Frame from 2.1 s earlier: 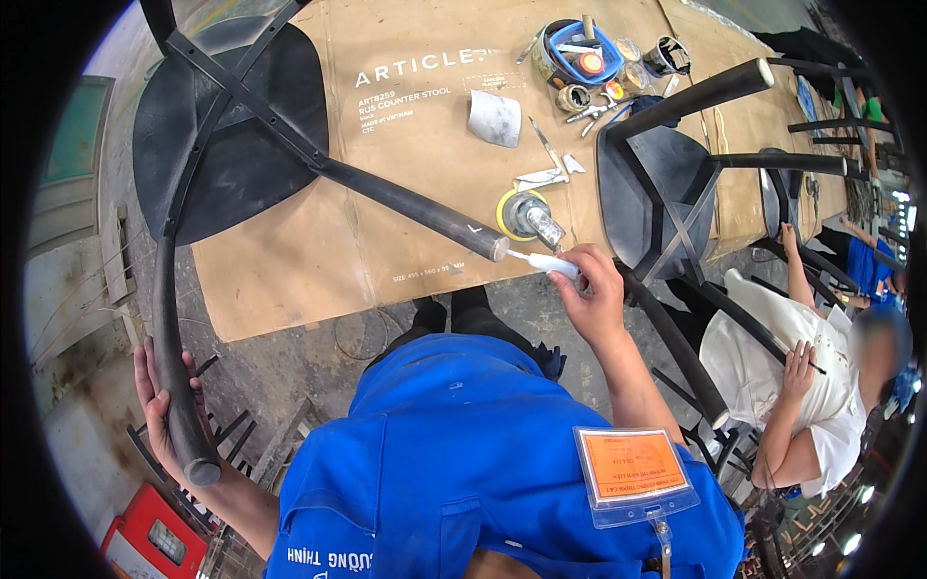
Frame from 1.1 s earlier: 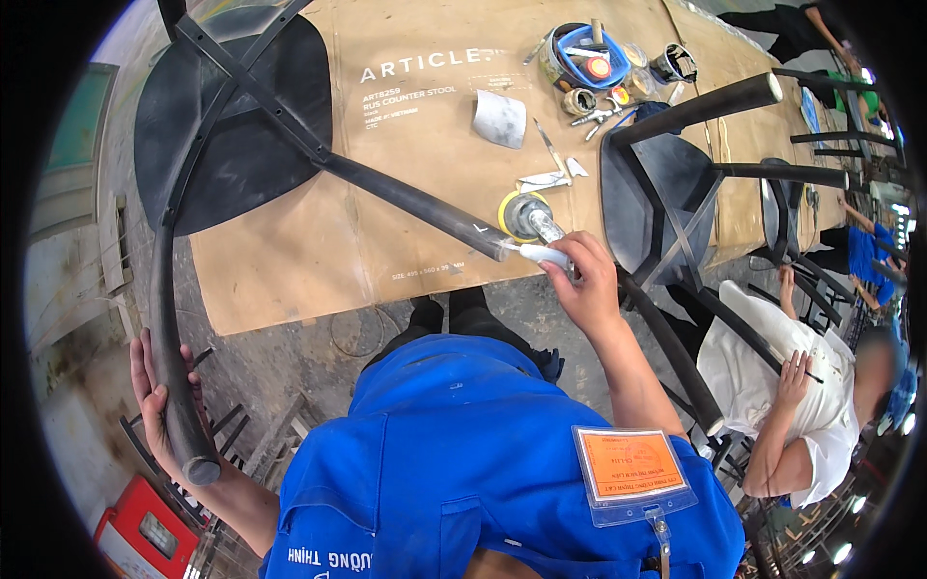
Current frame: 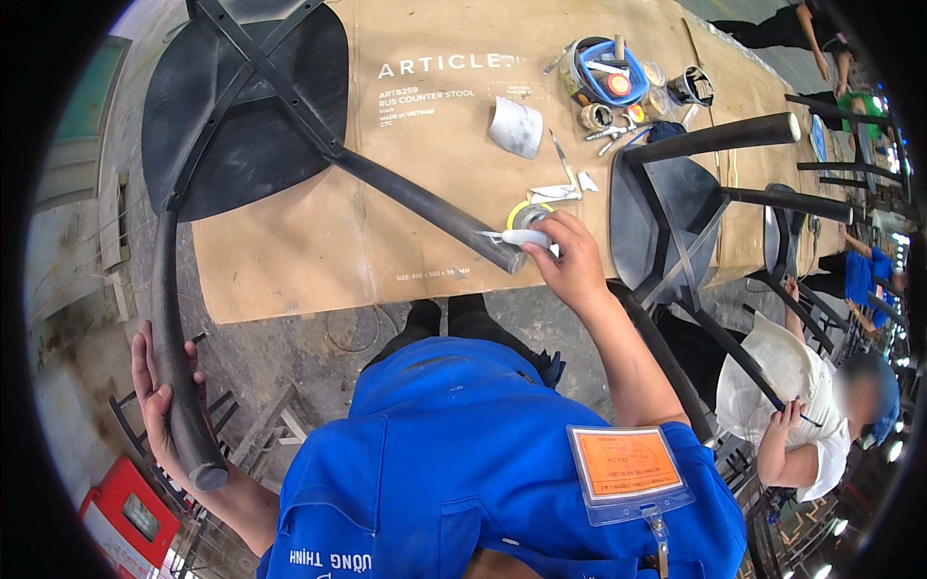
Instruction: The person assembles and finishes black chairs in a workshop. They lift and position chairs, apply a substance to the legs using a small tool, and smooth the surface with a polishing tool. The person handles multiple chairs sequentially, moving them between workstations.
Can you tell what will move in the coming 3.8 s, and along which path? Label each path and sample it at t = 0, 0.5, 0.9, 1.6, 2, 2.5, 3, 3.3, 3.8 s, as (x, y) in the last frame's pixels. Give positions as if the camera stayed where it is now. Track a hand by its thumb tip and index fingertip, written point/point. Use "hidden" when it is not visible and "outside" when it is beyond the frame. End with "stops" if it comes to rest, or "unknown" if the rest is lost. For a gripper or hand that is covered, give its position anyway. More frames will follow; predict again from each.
black wooden chair: (256, 127) (266, 113) (268, 112) (255, 119) (247, 129) stops
small white glue bottle: (524, 237) (564, 160) (562, 148) stops
folded white sandpaper strip: (553, 194) (553, 194) (553, 194) (461, 232) (470, 231) (462, 218) (504, 244) (445, 219) (548, 179)
right hand: (528, 247)/(537, 230) (561, 168)/(564, 166) (558, 183)/(557, 172) (505, 228)/(459, 236) (510, 233)/(464, 241) (490, 213)/(457, 224) (512, 258)/(518, 241) (452, 237)/(468, 207) (552, 185)/(571, 177)

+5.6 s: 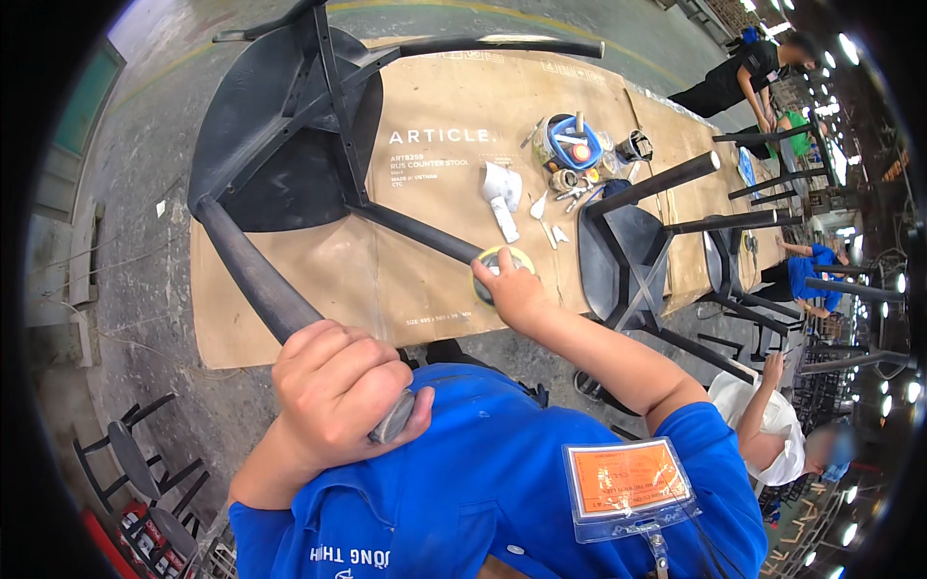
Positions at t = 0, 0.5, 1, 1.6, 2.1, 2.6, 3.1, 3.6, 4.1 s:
black wooden chair: (297, 152) (325, 141) (340, 135) (353, 134) (359, 135) (362, 135) (381, 142) (399, 145) (386, 154)
air sander with yellow disc: (501, 272) (530, 253) (524, 266) (536, 270) (550, 246) (514, 289) (493, 273) (516, 318) (574, 301)
left hand: (421, 382)/(396, 378) (422, 377)/(395, 373) (400, 387)/(375, 378) (388, 394)/(351, 383) (375, 396)/(346, 385) (400, 387)/(375, 378) (396, 382)/(378, 376) (377, 392)/(346, 381) (340, 403)/(309, 390)
right hand: (504, 285)/(482, 258) (530, 258)/(517, 215) (534, 278)/(497, 251) (544, 270)/(507, 258) (551, 254)/(526, 208) (503, 309)/(479, 285) (490, 273)/(473, 239) (512, 334)/(487, 310) (567, 314)/(570, 268)

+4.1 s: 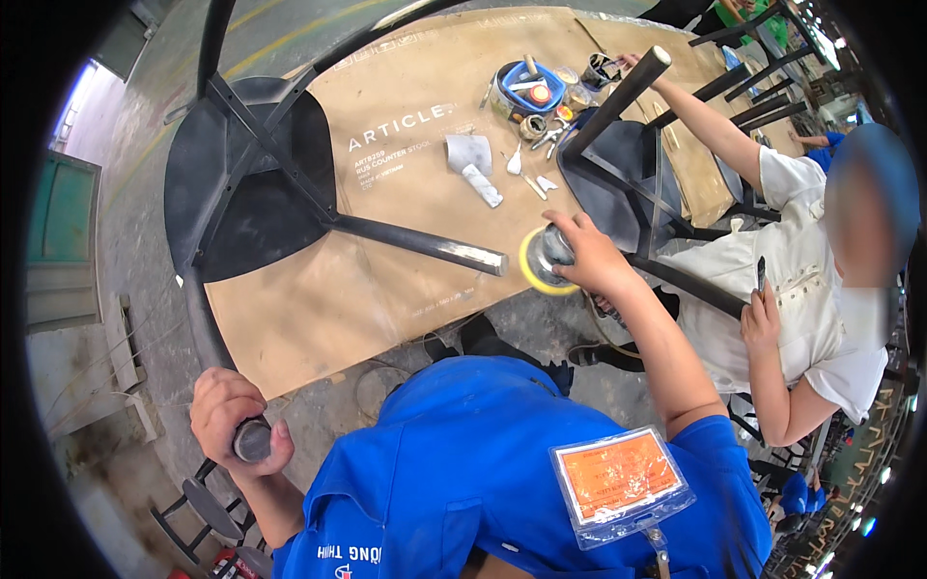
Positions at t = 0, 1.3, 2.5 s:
folded white sandpaper strip: (482, 185) (482, 185) (465, 275)
air sander with yellow disc: (552, 256) (498, 243) (489, 227)
left hand: (285, 416)/(257, 409) (189, 463)/(201, 452) (200, 458)/(213, 447)
right hand: (557, 271)/(545, 220) (503, 259)/(501, 225) (503, 259)/(462, 264)

